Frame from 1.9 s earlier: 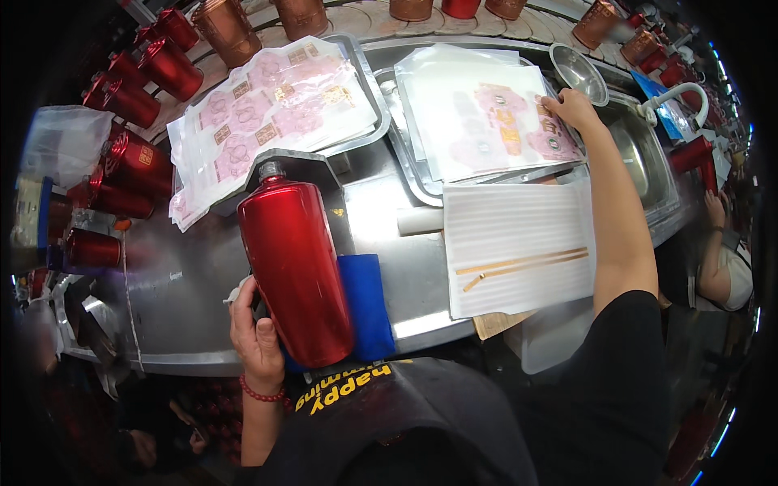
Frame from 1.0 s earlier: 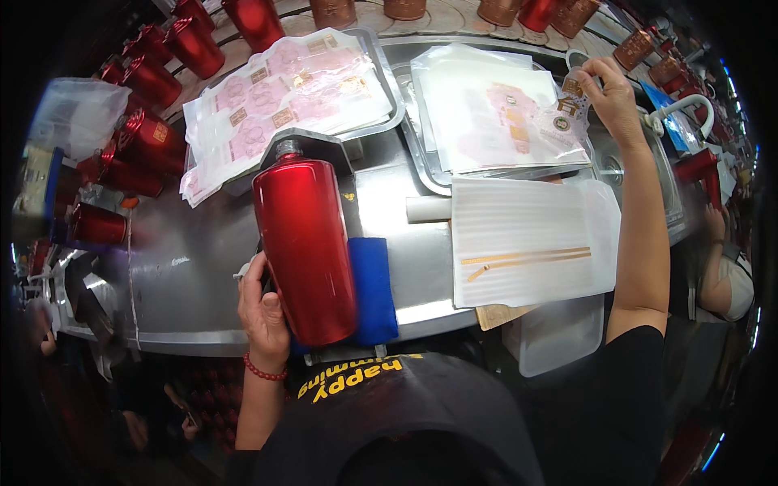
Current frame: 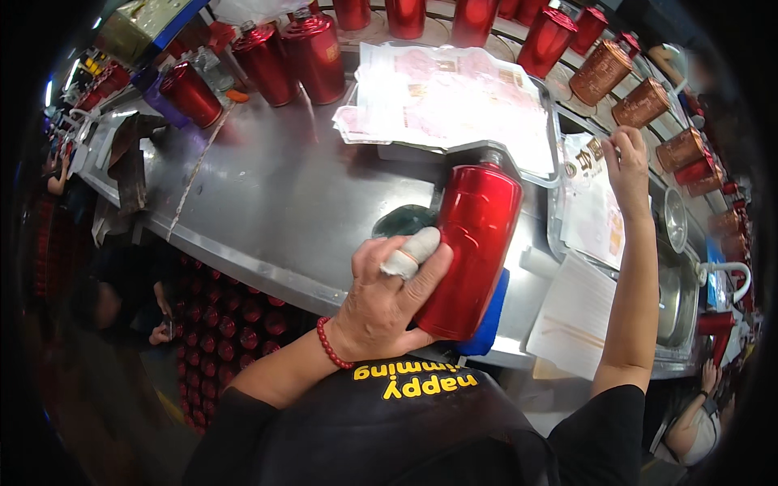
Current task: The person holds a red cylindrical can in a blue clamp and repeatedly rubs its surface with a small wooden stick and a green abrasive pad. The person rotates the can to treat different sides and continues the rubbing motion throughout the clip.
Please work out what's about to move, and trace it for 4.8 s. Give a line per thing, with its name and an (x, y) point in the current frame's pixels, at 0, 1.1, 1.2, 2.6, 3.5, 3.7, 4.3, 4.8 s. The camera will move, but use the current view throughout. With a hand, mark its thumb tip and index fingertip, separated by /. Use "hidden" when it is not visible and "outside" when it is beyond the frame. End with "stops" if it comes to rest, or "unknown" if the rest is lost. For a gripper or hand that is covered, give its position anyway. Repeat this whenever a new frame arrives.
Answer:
gold-lettered decal: (586, 159) (484, 243) (485, 244) (479, 241) stops
left hand: (442, 325)/(445, 244) (451, 322)/(451, 234) (461, 317)/(467, 239) (422, 264)/(425, 201) (427, 271)/(437, 197) (429, 275)/(441, 199) (458, 289)/(476, 210) (471, 270)/(486, 183)
right hand: (605, 141)/(612, 143) (502, 180)/(512, 178) (500, 179)/(511, 178) (495, 276)/(516, 212) (476, 306)/(501, 223) (472, 305)/(499, 227) (472, 294)/(493, 219) (485, 258)/(505, 187)

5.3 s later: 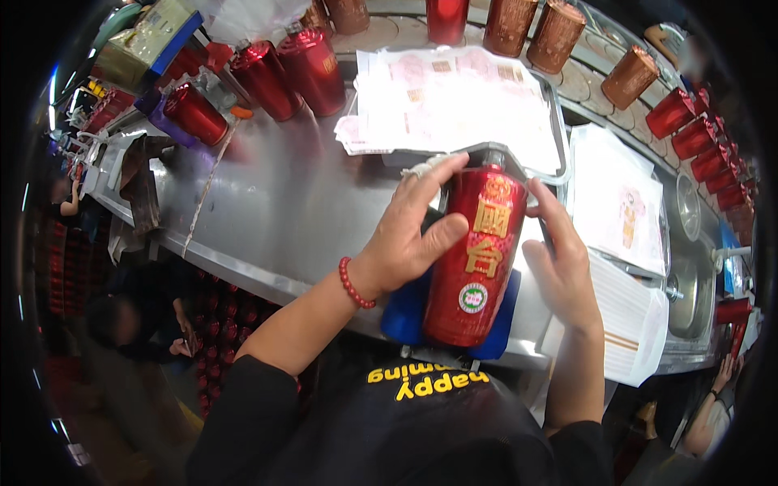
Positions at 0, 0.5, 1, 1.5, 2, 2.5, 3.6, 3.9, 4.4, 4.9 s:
gold-lettered decal: (484, 253) (483, 247) (488, 238) (488, 233) (487, 234) (486, 251) (490, 212) (483, 246) (487, 246) (480, 244)
dark green scraper pad: hidden hidden hidden hidden (529, 152) (546, 187) hidden hidden (535, 180) (487, 252)
left hand: (470, 234)/(461, 159) (459, 269)/(442, 172) (455, 317)/(441, 201) (475, 330)/(487, 251) (479, 312)/(494, 244) (487, 273)/(507, 210) (425, 265)/(417, 205) (429, 272)/(416, 206) (440, 284)/(422, 211) (454, 285)/(458, 199)
right hand: (516, 240)/(532, 182) (500, 282)/(529, 202) (477, 318)/(523, 223) (479, 317)/(519, 227) (509, 162)/(523, 146) (532, 171)/(543, 170) (473, 260)/(472, 250) (463, 324)/(457, 322) (502, 217)/(504, 205) (493, 279)/(499, 262)

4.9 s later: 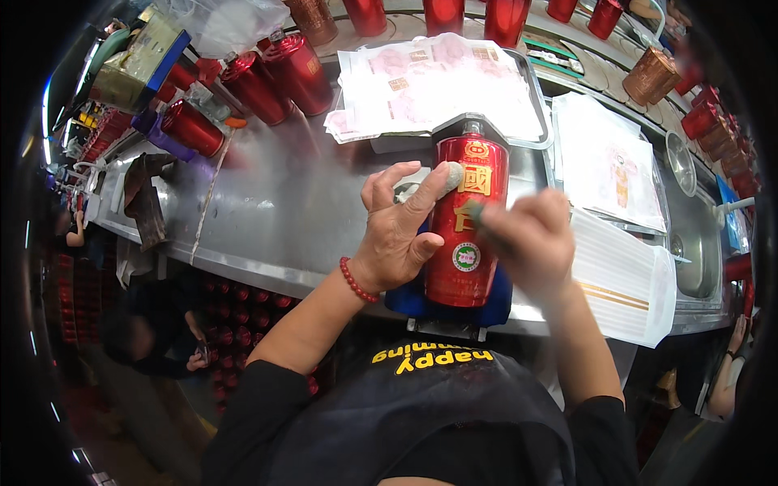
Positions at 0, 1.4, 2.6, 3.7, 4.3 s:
dark green scraper pad: (477, 215) (472, 273) (497, 246) (503, 263) (504, 259)
mottled green scraper pad: hidden (410, 193) (449, 248) (396, 203) (396, 203)
left hand: (447, 247)/(442, 169) (405, 207)/(389, 181) (439, 243)/(426, 210) (470, 176)/(447, 137) (471, 222)/(489, 171)
right hand: (487, 241)/(488, 222) (480, 273)/(481, 259) (503, 240)/(512, 217) (507, 247)/(513, 225) (505, 247)/(512, 228)

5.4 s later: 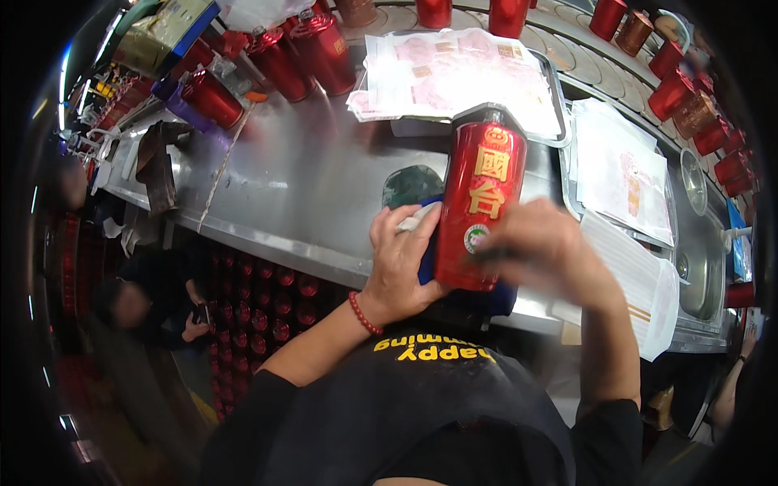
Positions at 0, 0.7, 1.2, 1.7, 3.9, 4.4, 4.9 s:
gold-lettered decal: (486, 197) (486, 191) (486, 191) (488, 183) (502, 191) (501, 207) (504, 209)
dark green scraper pad: (489, 255) (475, 277) (540, 233) (541, 246) (492, 238) hidden hidden
left hand: (462, 280)/(439, 206) (463, 282)/(437, 200) (478, 286)/(506, 224) (487, 259)/(509, 216) (466, 282)/(445, 203) (475, 287)/(492, 245) (560, 322)/(577, 288)
right hand: (494, 247)/(492, 228) (479, 313)/(481, 296) (544, 219)/(541, 218) (547, 231)/(543, 231) (502, 253)/(503, 236) (616, 320)/(610, 293) (601, 309)/(595, 292)

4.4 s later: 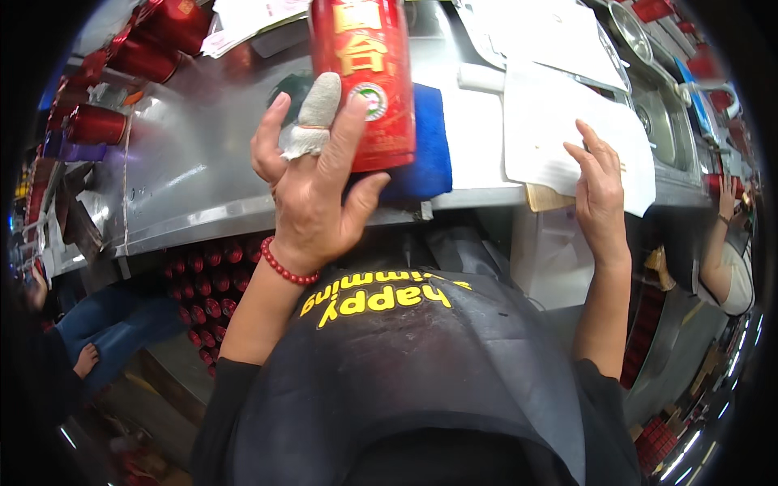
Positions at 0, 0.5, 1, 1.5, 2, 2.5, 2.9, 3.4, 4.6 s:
thin gold strip: hidden hidden hidden (394, 178) (379, 162) (380, 159) (370, 162) (386, 158) (375, 160)
left hand: (387, 171)/(380, 110) (518, 187)/(524, 142) (489, 213)/(514, 186) (382, 197)/(348, 144) (351, 158)/(339, 162) (354, 156)/(327, 141) (345, 151)/(321, 136) (356, 153)/(322, 131) (346, 150)/(316, 125)
right hand: (585, 169)/(567, 139) (563, 162)/(549, 144) (550, 168)/(552, 165) (437, 173)/(435, 169) (401, 161)/(418, 150) (398, 156)/(421, 149) (392, 159)/(420, 151) (395, 156)/(424, 150) (395, 155)/(428, 148)

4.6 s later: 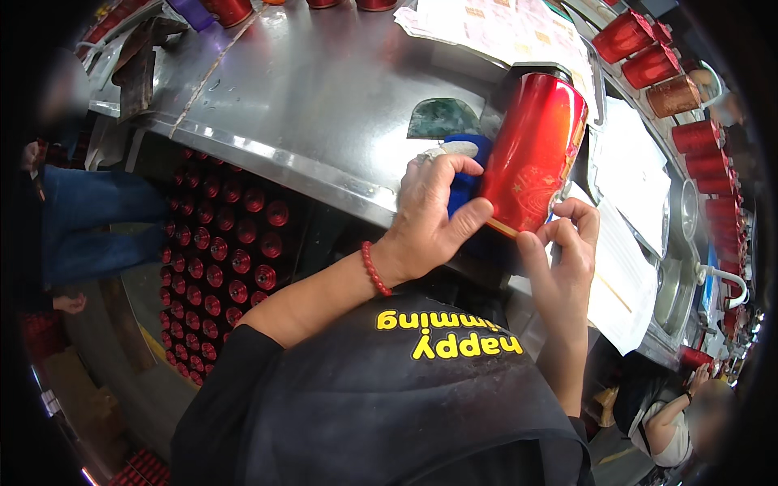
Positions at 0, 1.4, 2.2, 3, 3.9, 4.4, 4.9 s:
gold-lettered decal: (569, 156) (573, 169) (561, 161) (541, 144) (517, 136) hidden hidden
thin gold strip: (502, 228) (521, 244) (518, 239) (522, 242) (512, 236) stops
left hand: (491, 208)/(471, 167) (465, 251)/(484, 260) (465, 243)/(479, 254) (468, 241)/(485, 255) (460, 242)/(476, 254) (460, 243)/(479, 253) (468, 242)/(480, 253)
right hand: (518, 235)/(541, 244) (550, 263)/(559, 269) (536, 250)/(546, 258) (534, 250)/(546, 259) (530, 246)/(540, 255) (526, 246)/(537, 252) (525, 246)/(536, 250)

